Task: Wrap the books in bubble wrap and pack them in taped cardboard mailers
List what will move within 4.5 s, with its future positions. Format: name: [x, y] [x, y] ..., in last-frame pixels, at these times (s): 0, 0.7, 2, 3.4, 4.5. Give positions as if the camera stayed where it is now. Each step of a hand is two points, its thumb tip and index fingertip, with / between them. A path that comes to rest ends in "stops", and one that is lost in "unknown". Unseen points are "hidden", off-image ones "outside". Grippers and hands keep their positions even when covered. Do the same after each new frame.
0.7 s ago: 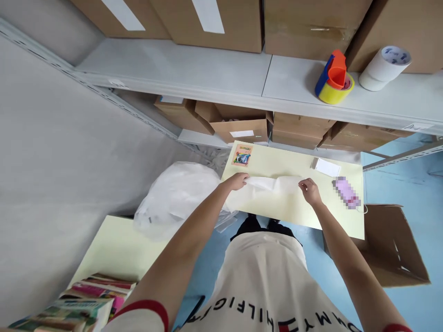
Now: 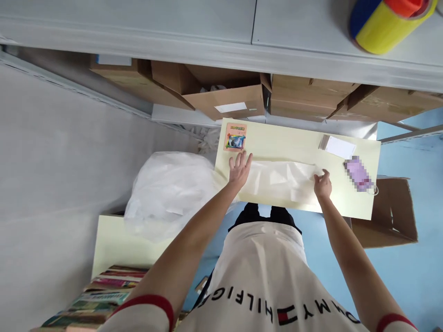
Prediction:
white foam wrap sheet: [280, 181] [277, 182] [273, 183] stops
small peach picture book: [235, 137] [235, 137] [238, 139] [298, 182] [298, 183]
left hand: [246, 169]/[253, 156] [260, 195]/[252, 166] [229, 149]/[231, 141] [288, 193]/[291, 185] [292, 197]/[293, 190]
right hand: [317, 175]/[322, 170] [293, 194]/[303, 176] unknown

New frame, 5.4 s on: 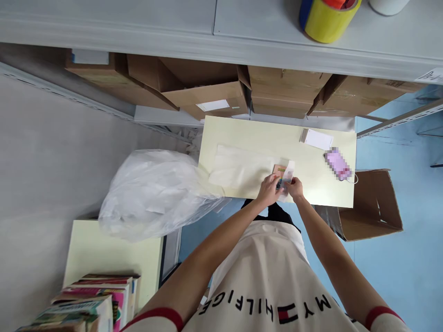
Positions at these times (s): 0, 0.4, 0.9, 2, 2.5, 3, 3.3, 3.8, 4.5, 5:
small peach picture book: [281, 178] [282, 178] [277, 173] [272, 177] [276, 178] [265, 170] [261, 173] [261, 173] [261, 174] [248, 170]
left hand: [282, 189]/[283, 179] [288, 188]/[287, 179] [277, 180]/[278, 183] [265, 187]/[265, 182] [271, 184]/[271, 179] [258, 175]/[260, 175] [253, 175]/[253, 174] [256, 179]/[254, 177] [253, 183]/[253, 180] [239, 175]/[245, 175]
right hand: [285, 182]/[289, 181] [282, 183]/[288, 183] [274, 189]/[275, 181] [277, 189]/[280, 181] [281, 184]/[284, 181] [258, 182]/[265, 176] [267, 185]/[272, 178] [265, 186]/[269, 176] [267, 185]/[270, 178] [245, 182]/[251, 174]

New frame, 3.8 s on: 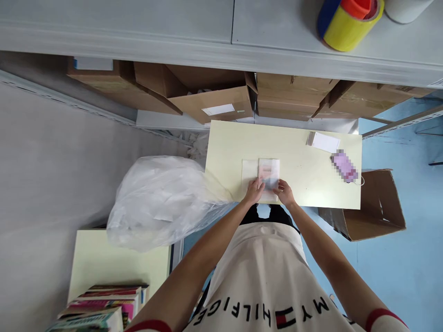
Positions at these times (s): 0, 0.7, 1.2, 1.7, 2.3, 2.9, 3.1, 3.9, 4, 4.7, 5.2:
white foam wrap sheet: [263, 176] [263, 179] [255, 174] [249, 173] [225, 142] [220, 140] [223, 143] stops
small peach picture book: [269, 176] [269, 178] [257, 174] [249, 173] [225, 142] [220, 140] [223, 143] stops
left hand: [264, 183]/[261, 180] [261, 187]/[260, 183] [248, 180]/[253, 179] [241, 181]/[241, 179] [219, 155]/[219, 152] [221, 162]/[218, 157] [225, 183]/[222, 176] [207, 259]/[205, 250] [191, 278]/[190, 267] outside outside
right hand: [272, 189]/[276, 180] [275, 189]/[278, 181] [255, 187]/[259, 178] [251, 187]/[257, 178] [228, 162]/[233, 152] [230, 168]/[234, 157] [239, 184]/[243, 174] [218, 235]/[222, 222] [201, 251]/[207, 235] outside/[147, 322] outside

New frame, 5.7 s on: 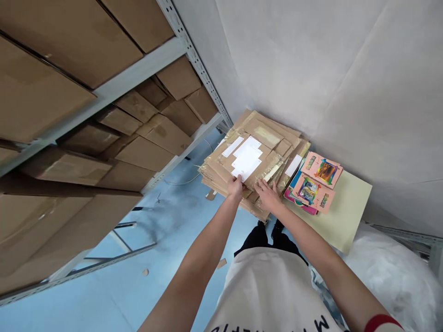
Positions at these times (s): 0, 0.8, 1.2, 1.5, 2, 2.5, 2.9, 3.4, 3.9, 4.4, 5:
small cardboard mailer with white labels: [246, 159] [236, 174] [287, 233] outside outside outside outside outside outside outside outside
right hand: [262, 203]/[252, 187] [272, 181]/[276, 180] [326, 297]/[325, 290] outside outside outside outside outside outside outside outside

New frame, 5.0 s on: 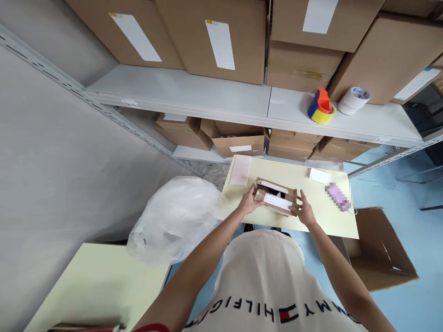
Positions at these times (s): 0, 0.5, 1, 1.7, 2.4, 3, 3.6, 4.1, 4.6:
left hand: [264, 203]/[255, 183] [262, 205]/[256, 182] [267, 204]/[262, 176] [267, 205]/[264, 184] [269, 213]/[266, 187] [274, 212]/[265, 187] [278, 208]/[277, 190] [274, 209]/[275, 190] [272, 207]/[272, 189]
right hand: [290, 205]/[301, 189] [291, 226]/[290, 196] [295, 218]/[294, 189] [296, 220]/[294, 194] [297, 212]/[300, 190] [296, 207]/[301, 191] [297, 206]/[300, 191] [295, 204]/[302, 189] [293, 203]/[301, 189]

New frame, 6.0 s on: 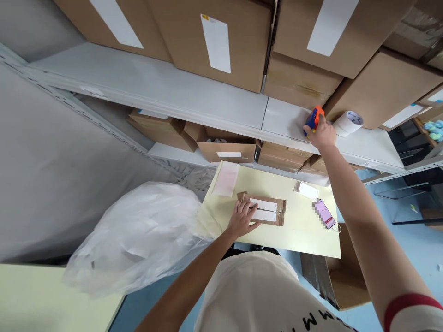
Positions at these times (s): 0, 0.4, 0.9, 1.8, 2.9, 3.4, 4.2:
small cardboard mailer with white labels: [264, 210] [262, 211] [263, 215] [259, 220] [259, 220] [261, 212] [271, 208]
blue and orange tape dispenser: [315, 120] [316, 116] [284, 209] [278, 207] [283, 211] [283, 211] [294, 215]
left hand: [259, 221]/[258, 205] [260, 223]/[259, 206] [258, 225]/[259, 208] [265, 201]/[261, 207] [241, 205]/[236, 207] [248, 205]/[238, 190] [269, 230]/[276, 204]
right hand: [304, 123]/[316, 114] [310, 126]/[318, 115] [294, 205]/[298, 213] [283, 200]/[293, 209] [286, 203]/[297, 214] [288, 203]/[297, 214] [300, 208]/[303, 217]

